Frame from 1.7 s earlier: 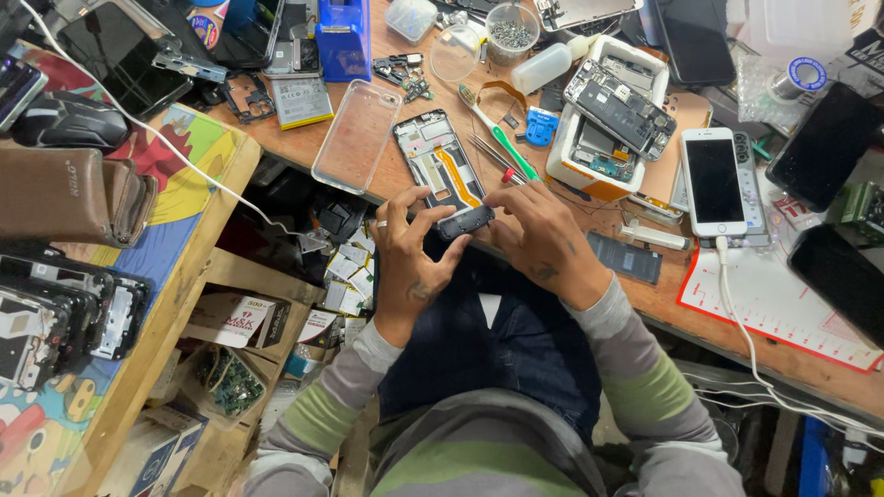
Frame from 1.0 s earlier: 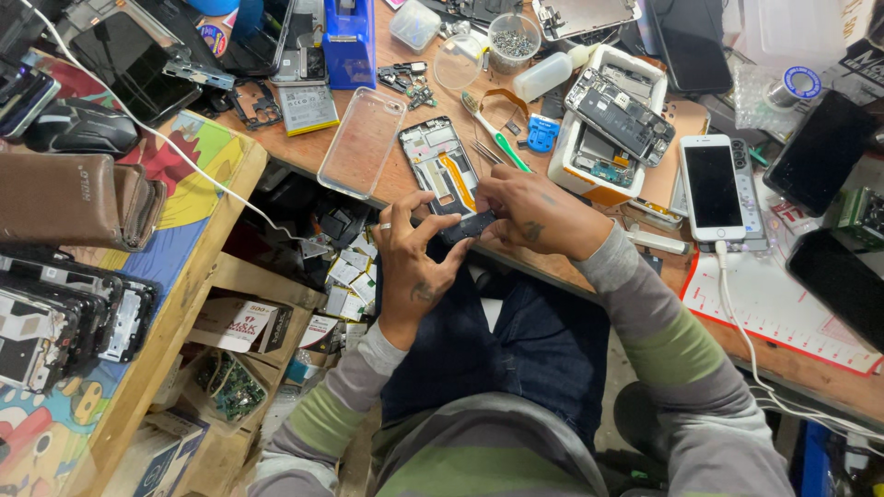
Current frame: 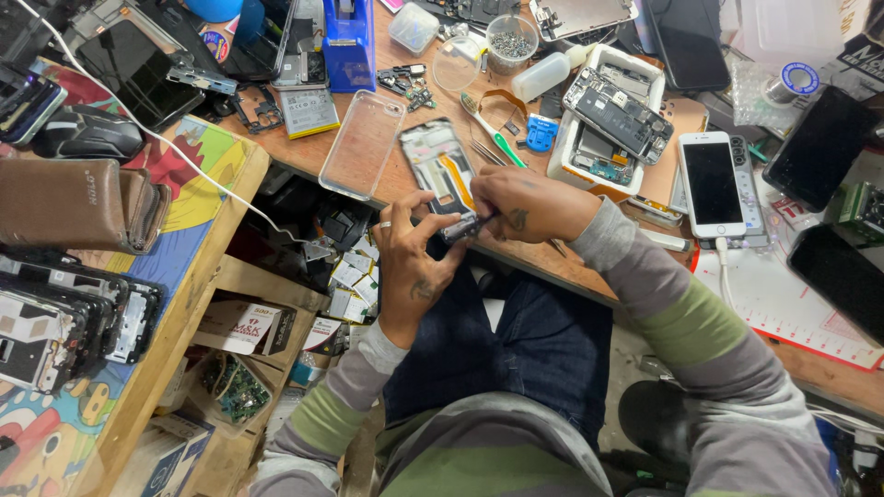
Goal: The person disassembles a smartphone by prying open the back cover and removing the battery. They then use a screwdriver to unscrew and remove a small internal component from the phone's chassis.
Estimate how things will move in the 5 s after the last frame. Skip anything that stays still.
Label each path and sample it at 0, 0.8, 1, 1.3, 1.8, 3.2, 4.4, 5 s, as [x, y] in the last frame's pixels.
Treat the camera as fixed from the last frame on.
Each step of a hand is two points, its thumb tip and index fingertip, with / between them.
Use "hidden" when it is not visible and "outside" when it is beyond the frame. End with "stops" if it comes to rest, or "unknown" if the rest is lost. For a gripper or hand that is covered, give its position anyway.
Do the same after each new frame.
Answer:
black speaker module: [461, 228] [489, 178] [490, 186] [483, 206] [485, 208] [401, 82] stops
left hand: [471, 246]/[458, 220] [460, 235]/[444, 212] [441, 214]/[428, 195] [469, 212]/[465, 184] [483, 222]/[481, 191] [457, 207]/[460, 197] [451, 195]/[454, 187] [448, 197]/[451, 189]
right hand: [487, 240]/[487, 212] [508, 191]/[519, 188] [512, 195]/[523, 199] [509, 209]/[517, 213] [512, 209]/[519, 204] [497, 218]/[498, 204] [475, 184]/[477, 163] [482, 208]/[480, 191]

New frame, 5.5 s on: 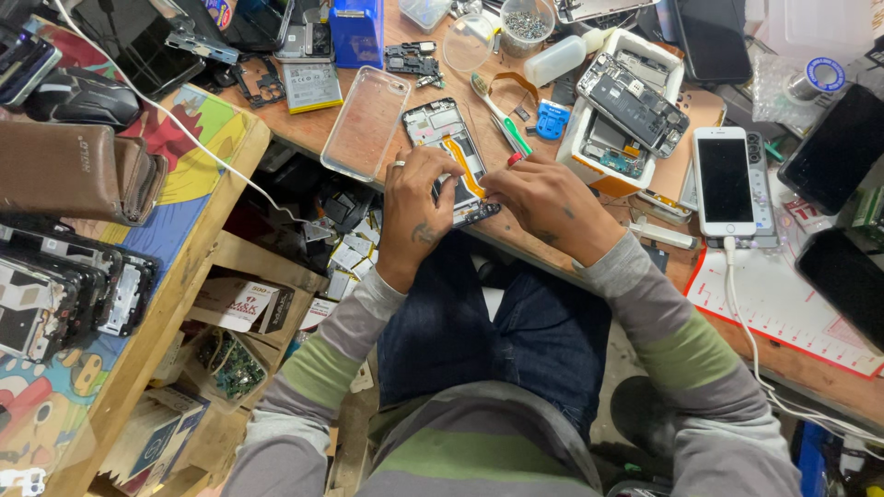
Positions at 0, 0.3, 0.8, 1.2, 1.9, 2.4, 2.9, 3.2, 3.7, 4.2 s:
right hand: [496, 200]/[488, 183] [499, 209]/[484, 193] [496, 219]/[481, 200] [492, 211]/[478, 186] [495, 174]/[497, 152] [480, 143]/[482, 123] [480, 150]/[481, 127] [479, 156]/[483, 125] [485, 160]/[487, 139] [496, 156]/[493, 134]

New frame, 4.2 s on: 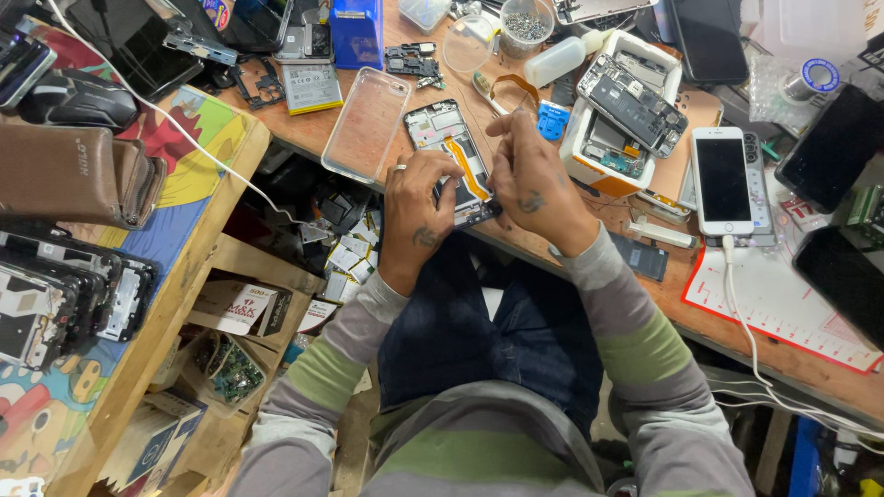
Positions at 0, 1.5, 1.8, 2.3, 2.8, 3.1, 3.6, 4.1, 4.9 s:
orange flex cable: [466, 168] [466, 168] [466, 168] [466, 168] [466, 168] [466, 167] [466, 164] [475, 176] [485, 181]
right hand: [497, 157]/[495, 135] [475, 187]/[470, 167] [491, 185]/[490, 164] [548, 178]/[553, 161] [506, 169]/[506, 155] [457, 142]/[445, 123] [456, 138]/[458, 137] [471, 143]/[473, 140] [476, 166]/[470, 135]

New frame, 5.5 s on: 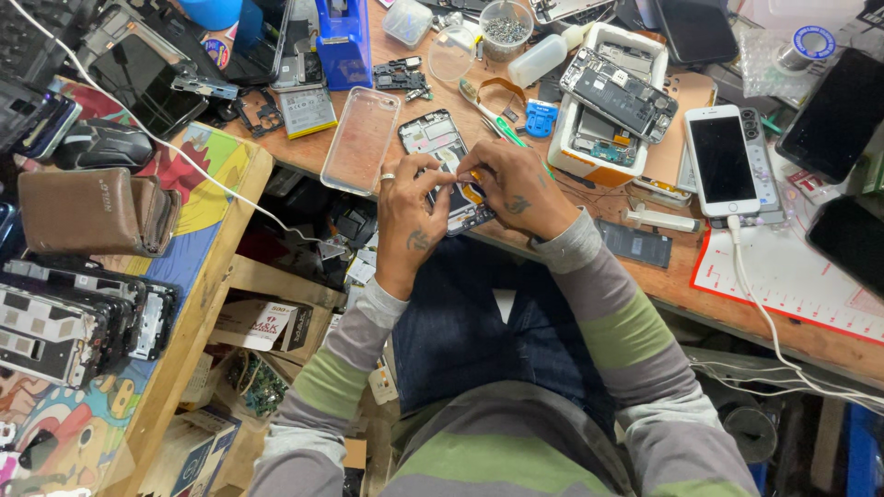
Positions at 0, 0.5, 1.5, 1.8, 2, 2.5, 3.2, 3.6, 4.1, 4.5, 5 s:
orange flex cable: [471, 189] [474, 190] [484, 188] [490, 184] [488, 187] [482, 193] [484, 181] [481, 204] [482, 201] [500, 183] [507, 181]
right hand: [478, 175]/[466, 170] [475, 177]/[467, 170] [486, 177]/[472, 162] [481, 179]/[477, 172] [483, 180]/[476, 173] [490, 189]/[477, 176] [481, 199]/[477, 164] [481, 189]/[473, 179] [479, 188]/[471, 183] [492, 174]/[489, 164] [487, 178]/[489, 163]

